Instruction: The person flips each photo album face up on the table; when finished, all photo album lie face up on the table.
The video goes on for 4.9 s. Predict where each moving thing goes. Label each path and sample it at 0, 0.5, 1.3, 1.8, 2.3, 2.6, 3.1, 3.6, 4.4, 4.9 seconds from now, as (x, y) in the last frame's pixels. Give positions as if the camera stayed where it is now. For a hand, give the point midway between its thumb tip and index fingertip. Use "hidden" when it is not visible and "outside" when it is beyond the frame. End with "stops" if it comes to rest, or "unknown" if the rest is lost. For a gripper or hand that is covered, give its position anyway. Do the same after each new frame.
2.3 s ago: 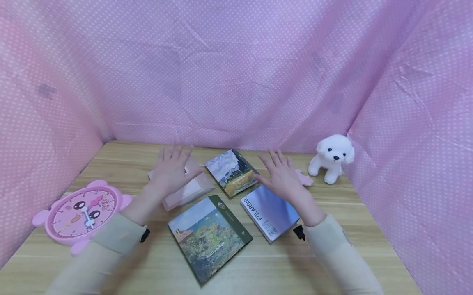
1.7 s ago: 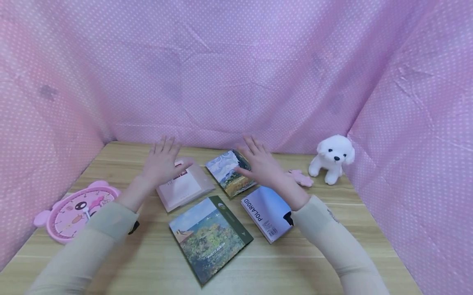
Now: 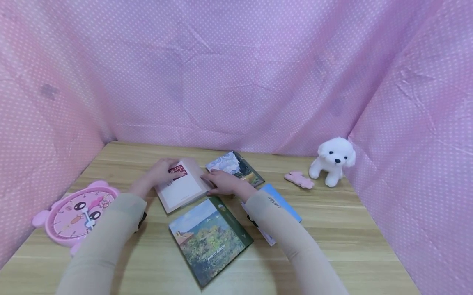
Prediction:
pale pink photo album with red characters: (182, 184) (182, 183) (184, 181) (187, 177) (190, 169) (196, 167) (196, 164) (191, 165) (188, 171) (186, 174)
left hand: (177, 167) (177, 165) (180, 158) (178, 154) (178, 145) (179, 143) (177, 145) (174, 146) (170, 152) (164, 153)
right hand: (199, 186) (200, 183) (198, 179) (199, 174) (201, 168) (200, 165) (198, 169) (193, 168) (193, 181) (193, 186)

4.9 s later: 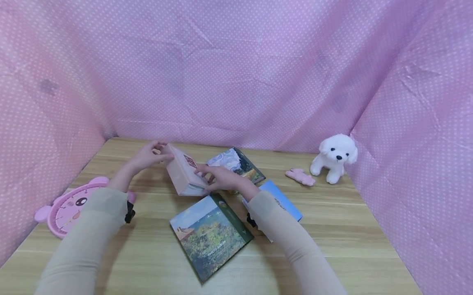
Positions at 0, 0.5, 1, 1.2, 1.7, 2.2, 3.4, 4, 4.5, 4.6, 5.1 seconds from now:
pale pink photo album with red characters: (187, 171) (185, 176) (183, 178) (183, 179) (178, 181) stops
left hand: (165, 150) (162, 159) (159, 165) (158, 166) (154, 172) (159, 165) (211, 153) (219, 158) stops
right hand: (194, 183) (196, 185) (195, 186) (195, 186) (194, 189) (203, 180) (249, 167) (256, 170) stops

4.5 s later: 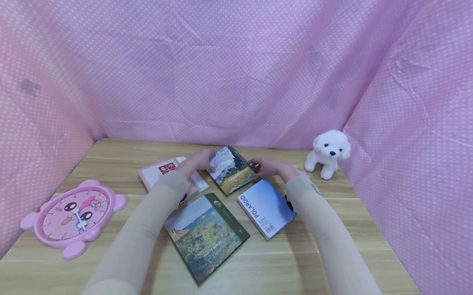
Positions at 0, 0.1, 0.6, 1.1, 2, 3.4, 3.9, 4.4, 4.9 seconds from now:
small album with wheat field and clouds cover: (231, 170) (230, 170) (230, 169) (231, 168) (233, 166) (235, 158) (232, 158) (228, 159) (227, 161)
left hand: (214, 161) (213, 161) (212, 160) (212, 158) (215, 150) (217, 140) (214, 142) (211, 144) (208, 147)
right hand: (249, 171) (248, 171) (249, 170) (250, 167) (249, 162) (244, 160) (242, 158) (240, 163) (237, 167)

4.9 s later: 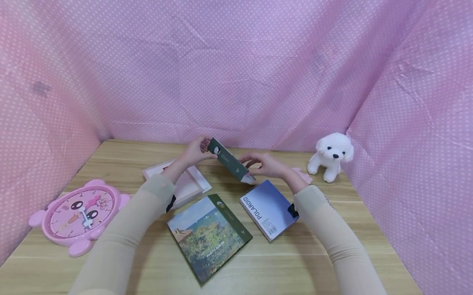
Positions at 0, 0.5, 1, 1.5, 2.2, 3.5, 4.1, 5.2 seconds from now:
left hand: (212, 148) (210, 155) (210, 161) (208, 164) (205, 168) (205, 195) (205, 207) (209, 203)
right hand: (240, 168) (241, 177) (240, 179) (237, 180) (236, 182) (235, 222) (235, 236) (235, 236)

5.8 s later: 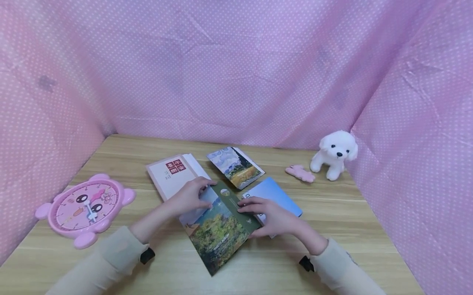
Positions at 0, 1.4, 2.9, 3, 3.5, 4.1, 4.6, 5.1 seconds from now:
large green album with coastal painting cover: (219, 227) (234, 207) (227, 204) (224, 206) (217, 212) (217, 219) (217, 226) (213, 232)
left hand: (213, 195) (216, 182) (206, 183) (204, 184) (196, 191) (195, 193) (194, 203) (193, 215)
right hand: (240, 226) (247, 218) (238, 219) (236, 222) (227, 229) (229, 236) (231, 239) (229, 243)

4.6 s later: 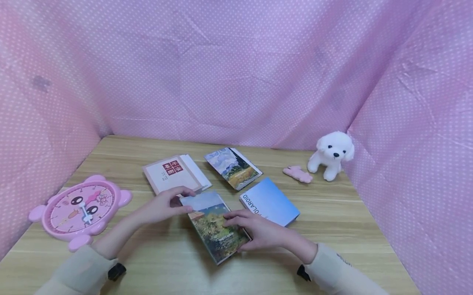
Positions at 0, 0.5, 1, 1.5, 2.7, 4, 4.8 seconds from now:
large green album with coastal painting cover: (215, 227) (211, 233) stops
left hand: (191, 204) (191, 217) (189, 221) (191, 214) (252, 178) (261, 191) (260, 186)
right hand: (228, 241) (226, 244) (224, 244) (227, 243) (289, 203) (287, 209) (290, 207)

